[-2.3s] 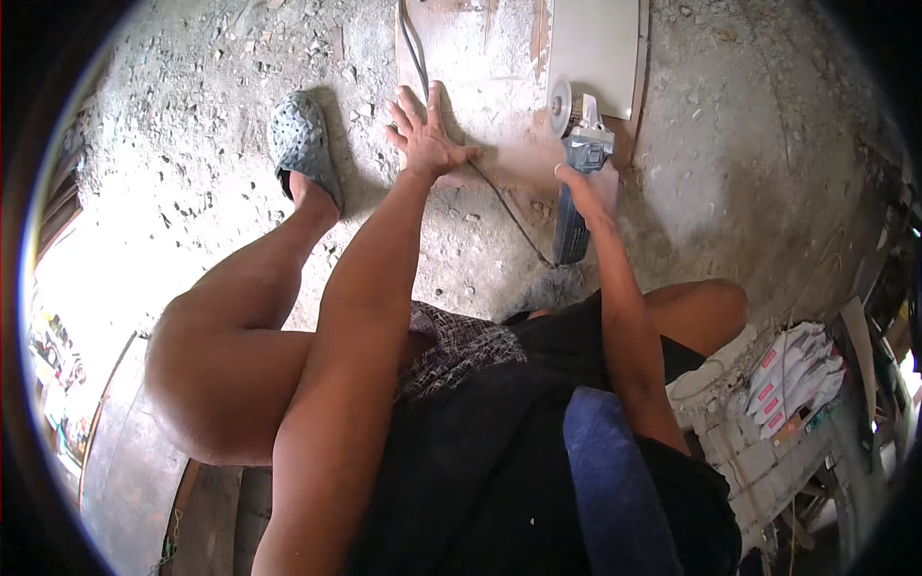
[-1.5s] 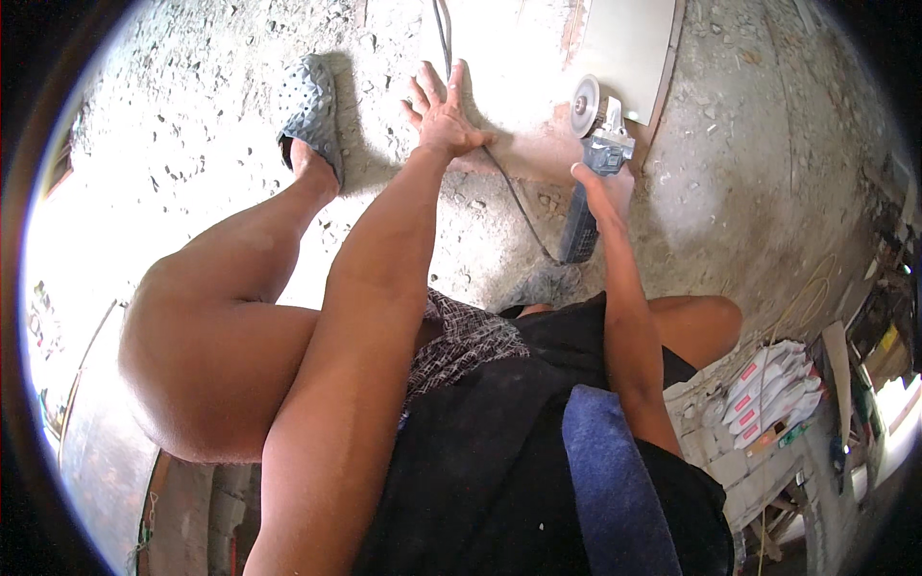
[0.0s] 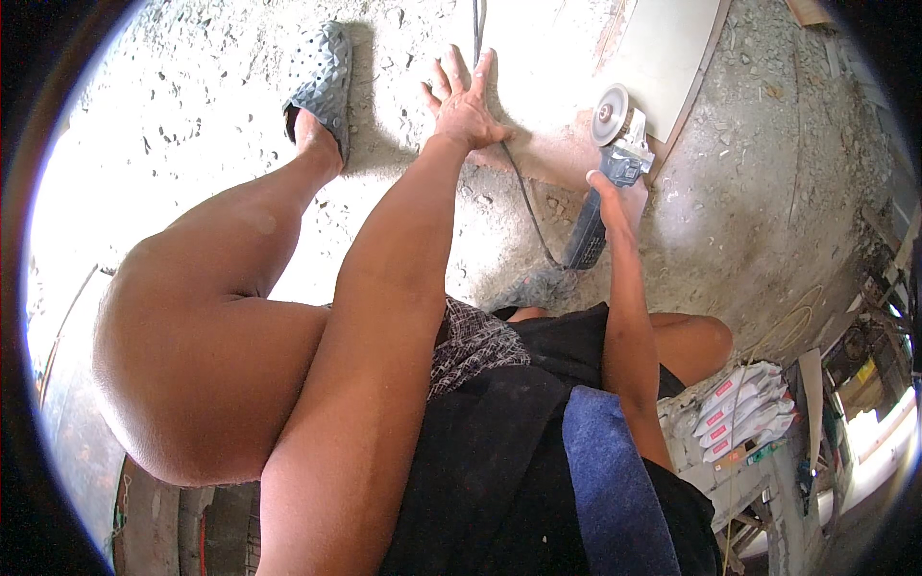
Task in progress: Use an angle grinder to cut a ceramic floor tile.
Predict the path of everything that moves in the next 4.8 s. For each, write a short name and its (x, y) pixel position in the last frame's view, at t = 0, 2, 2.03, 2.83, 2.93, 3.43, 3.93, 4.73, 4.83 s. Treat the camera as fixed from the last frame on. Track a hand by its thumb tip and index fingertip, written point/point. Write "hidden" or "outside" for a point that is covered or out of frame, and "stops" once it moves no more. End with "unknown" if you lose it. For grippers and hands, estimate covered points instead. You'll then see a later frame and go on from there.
blue-gray corded angle grinder: (618, 168) (618, 166) (618, 165) (622, 163) (620, 162) (624, 158) stops
right hand: (592, 176)/(608, 167) (593, 174)/(606, 167) (593, 174)/(606, 168) (596, 171)/(608, 164) (596, 171)/(608, 164) (597, 166)/(608, 161) (599, 161)/(610, 156) stops

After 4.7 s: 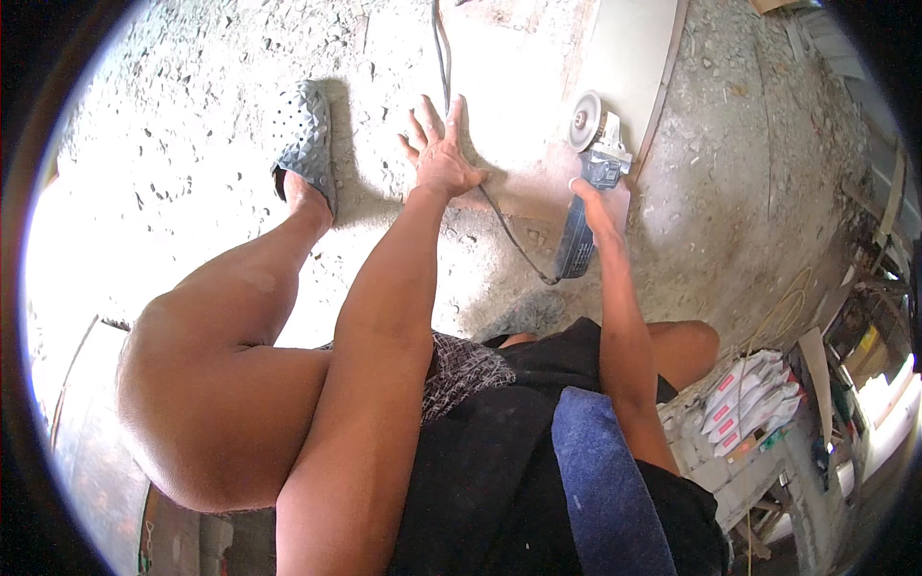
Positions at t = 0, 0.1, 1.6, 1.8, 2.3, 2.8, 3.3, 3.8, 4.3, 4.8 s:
blue-gray corded angle grinder: (598, 173) (597, 174) (599, 160) (602, 158) (602, 158) (598, 168) (600, 167) (606, 152) (612, 145) (611, 139)
right hand: (574, 184)/(583, 178) (574, 185)/(583, 178) (578, 171)/(586, 165) (579, 167)/(588, 162) (580, 167)/(590, 160) (576, 179)/(584, 174) (576, 179)/(583, 173) (580, 163)/(588, 158) (585, 153)/(590, 150) (587, 150)/(594, 145)

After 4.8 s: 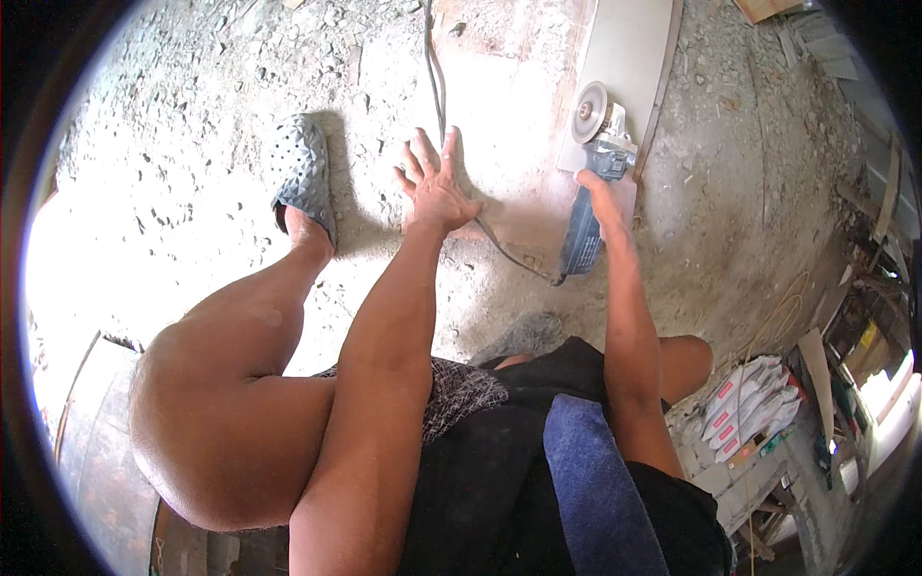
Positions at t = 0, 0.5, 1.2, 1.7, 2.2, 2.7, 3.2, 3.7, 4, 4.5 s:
blue-gray corded angle grinder: (605, 163) (603, 172) (608, 158) (609, 152) (612, 146) (612, 138) (616, 133) (620, 124) (619, 118) (614, 129)
right hand: (581, 175)/(588, 169) (580, 184)/(585, 177) (584, 172)/(592, 166) (584, 165)/(589, 159) (588, 157)/(594, 152) (589, 151)/(596, 142) (591, 144)/(596, 136) (592, 135)/(598, 129) (594, 128)/(598, 124) (592, 139)/(596, 133)

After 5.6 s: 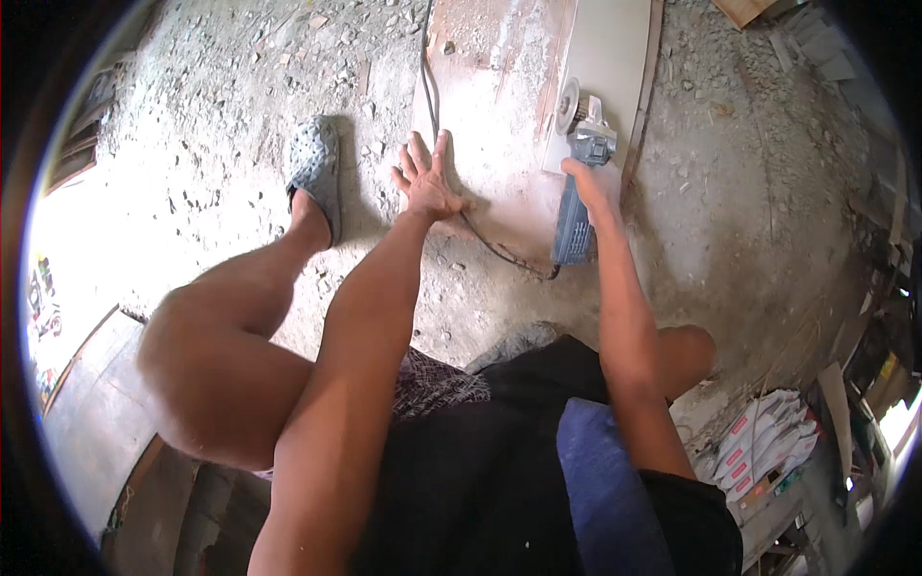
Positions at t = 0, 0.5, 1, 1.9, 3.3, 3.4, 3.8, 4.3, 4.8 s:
blue-gray corded angle grinder: (586, 153) (592, 169) (588, 189) hidden (580, 209) stops
right hand: (566, 164)/(572, 160) (567, 179)/(572, 181) (567, 199)/(579, 191) unknown

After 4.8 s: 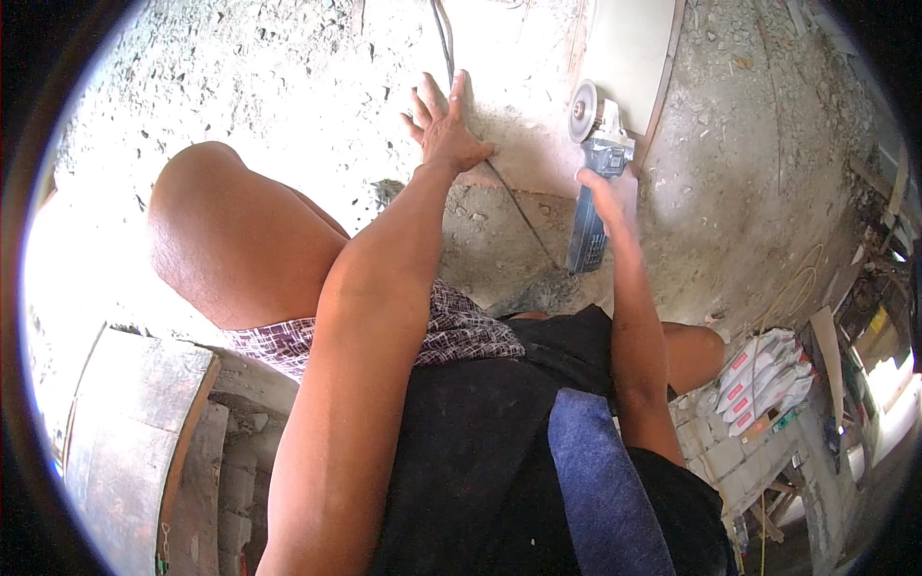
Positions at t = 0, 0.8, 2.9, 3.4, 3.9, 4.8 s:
blue-gray corded angle grinder: (602, 161) (602, 139) (603, 132) (606, 131) (605, 128) (611, 118)
right hand: (582, 173)/(590, 165) (582, 150)/(591, 144) (579, 140)/(587, 141) (584, 137)/(595, 138) (583, 135)/(593, 134) (588, 124)/(600, 121)

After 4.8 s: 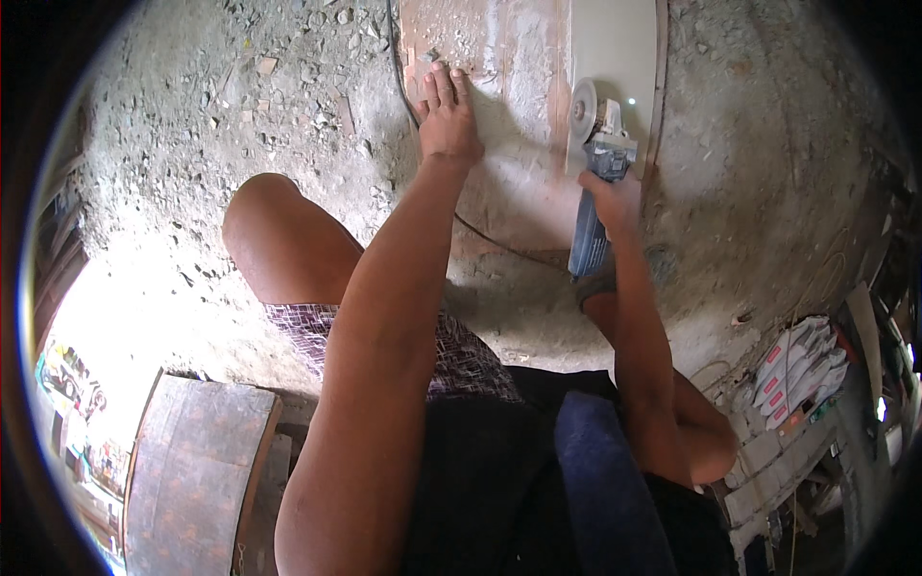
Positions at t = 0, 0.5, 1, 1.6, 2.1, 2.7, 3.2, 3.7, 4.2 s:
blue-gray corded angle grinder: (606, 164) (604, 159) (611, 144) (611, 146) (610, 144) (608, 149) (611, 138) (610, 132) (613, 122)
right hand: (583, 176)/(597, 166) (582, 173)/(594, 163) (586, 160)/(600, 150) (588, 161)/(600, 150) (587, 159)/(603, 147) (586, 163)/(599, 151) (588, 153)/(599, 142) (587, 148)/(599, 136) (592, 136)/(603, 125)

